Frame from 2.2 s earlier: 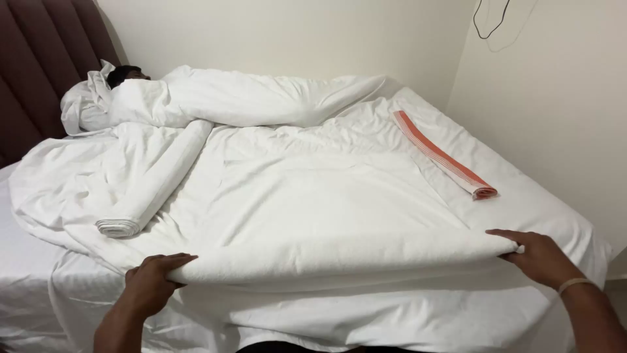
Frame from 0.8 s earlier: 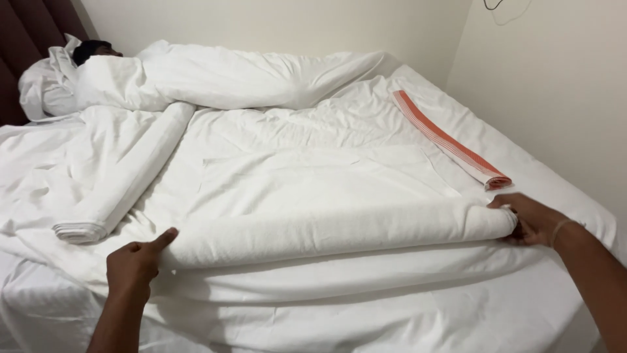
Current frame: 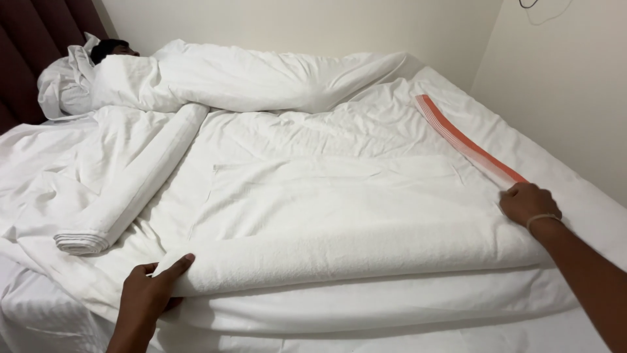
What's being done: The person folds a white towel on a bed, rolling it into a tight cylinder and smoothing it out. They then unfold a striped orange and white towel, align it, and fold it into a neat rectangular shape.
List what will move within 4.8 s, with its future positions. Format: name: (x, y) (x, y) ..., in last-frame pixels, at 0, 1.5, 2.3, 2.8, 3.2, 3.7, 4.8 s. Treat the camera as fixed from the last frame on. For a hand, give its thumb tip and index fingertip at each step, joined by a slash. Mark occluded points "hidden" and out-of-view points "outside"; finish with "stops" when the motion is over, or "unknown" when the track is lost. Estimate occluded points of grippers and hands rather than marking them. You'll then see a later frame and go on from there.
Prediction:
white towel: (358, 247) (351, 225) (348, 286) (351, 296) (354, 320) (353, 303) (358, 305)
left hand: (189, 257)/(159, 272) (241, 266)/(241, 221) (159, 327)/(168, 288) (165, 347)/(167, 297) outside/(152, 319) (149, 340)/(147, 302) (142, 344)/(137, 313)
right hand: (501, 197)/(507, 199) (443, 241)/(438, 209) (532, 312)/(511, 270) (530, 322)/(516, 271) (573, 339)/(545, 298) (566, 320)/(554, 268) (586, 317)/(579, 280)

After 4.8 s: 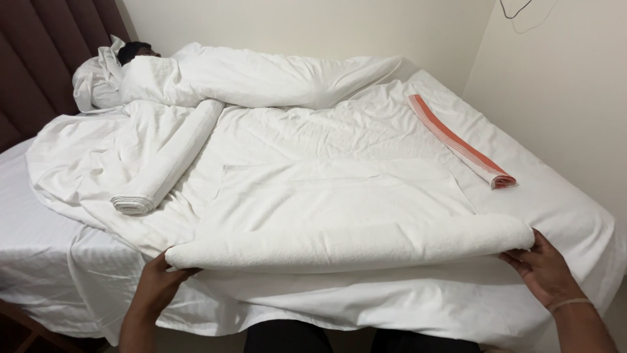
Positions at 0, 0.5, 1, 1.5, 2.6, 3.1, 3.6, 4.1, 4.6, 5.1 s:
white towel: (351, 242) (349, 249) (346, 249) (346, 232) (350, 214) (345, 211) (339, 211) (335, 209) (340, 203) (333, 205)
left hand: (195, 267)/(189, 248) (191, 266)/(189, 259) (185, 255)/(188, 251) (200, 234)/(195, 245) (275, 226)/(261, 204) (278, 220)/(263, 200) stops
right hand: (512, 250)/(513, 227) (520, 252)/(515, 226) (523, 248)/(509, 236) (510, 224)/(503, 228) (463, 191)/(465, 182) (441, 174)/(453, 164) (362, 179)/(359, 173) (283, 186)/(276, 182) (246, 190)/(240, 182) (382, 177)/(387, 164)

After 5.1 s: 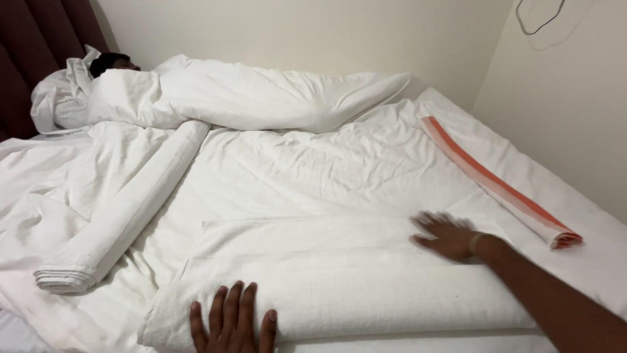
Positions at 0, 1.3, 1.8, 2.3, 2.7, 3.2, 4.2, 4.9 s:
white towel: (348, 289) (379, 350) outside outside outside outside outside outside
left hand: (268, 310)/(246, 286) outside/(175, 340) outside outside outside outside outside outside/(173, 336)
right hand: (411, 241)/(414, 218) outside/(556, 332) outside/(569, 347) outside outside outside/(623, 340) outside (593, 338)/outside

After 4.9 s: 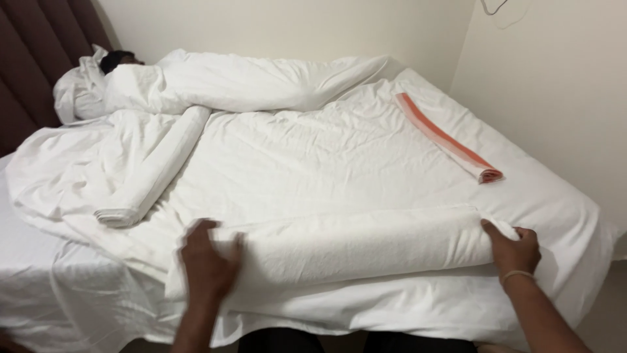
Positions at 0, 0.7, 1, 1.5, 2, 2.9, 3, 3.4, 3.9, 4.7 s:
white towel: (348, 246) (345, 249) (350, 249) (350, 250) (350, 244) (346, 210) (346, 198) (339, 185) (334, 178) (329, 176)
left hand: (239, 238)/(214, 223) (294, 244)/(277, 226) (294, 243)/(276, 224) (291, 252)/(272, 228) (254, 264)/(274, 225) (245, 213)/(250, 211) (247, 195)/(248, 201) (262, 168)/(260, 170) (285, 194)/(290, 167) (237, 203)/(246, 172)
right hand: (484, 224)/(512, 233) (361, 240)/(362, 217) (461, 219)/(460, 207) (429, 275)/(404, 227) (435, 244)/(400, 214) (441, 189)/(420, 183) (436, 174)/(416, 171) (409, 166)/(399, 164) (376, 177)/(365, 157) (408, 185)/(401, 159)

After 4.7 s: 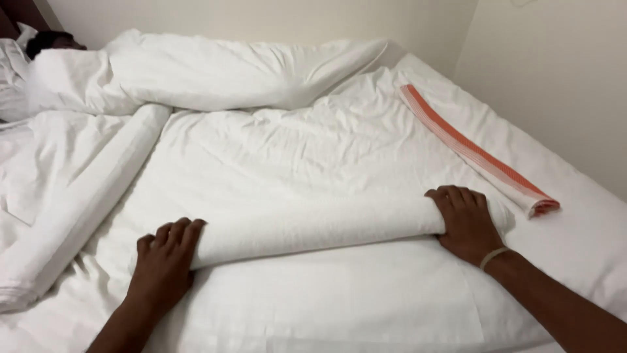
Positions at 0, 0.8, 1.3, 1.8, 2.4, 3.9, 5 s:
white towel: (323, 227) (325, 230) (336, 228) (339, 229) (336, 232) (349, 230) (259, 171)
left hand: (188, 271)/(200, 223) (270, 228)/(253, 212) (269, 227)/(252, 213) (272, 229)/(258, 212) (274, 232)/(257, 211) (166, 230)/(158, 262) (149, 91)/(145, 116)
right hand: (439, 236)/(428, 198) (358, 242)/(363, 201) (478, 237)/(461, 186) (479, 233)/(466, 198) (291, 221)/(302, 196) (499, 197)/(520, 204) unknown

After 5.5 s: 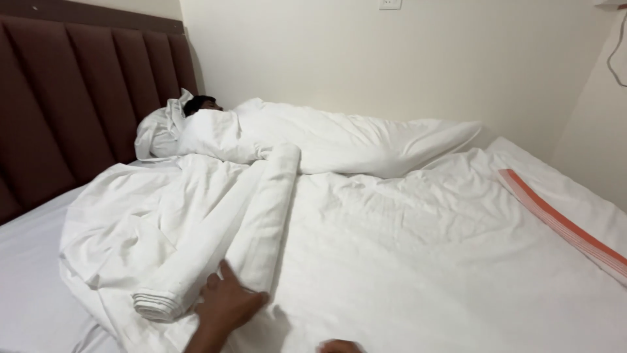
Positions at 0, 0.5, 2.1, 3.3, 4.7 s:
orange and white striped towel: hidden hidden (440, 304) (425, 307) hidden
left hand: (271, 298)/(225, 270) (222, 288)/(202, 255) outside/(367, 328) (349, 320)/(339, 296) (276, 234)/(287, 209)

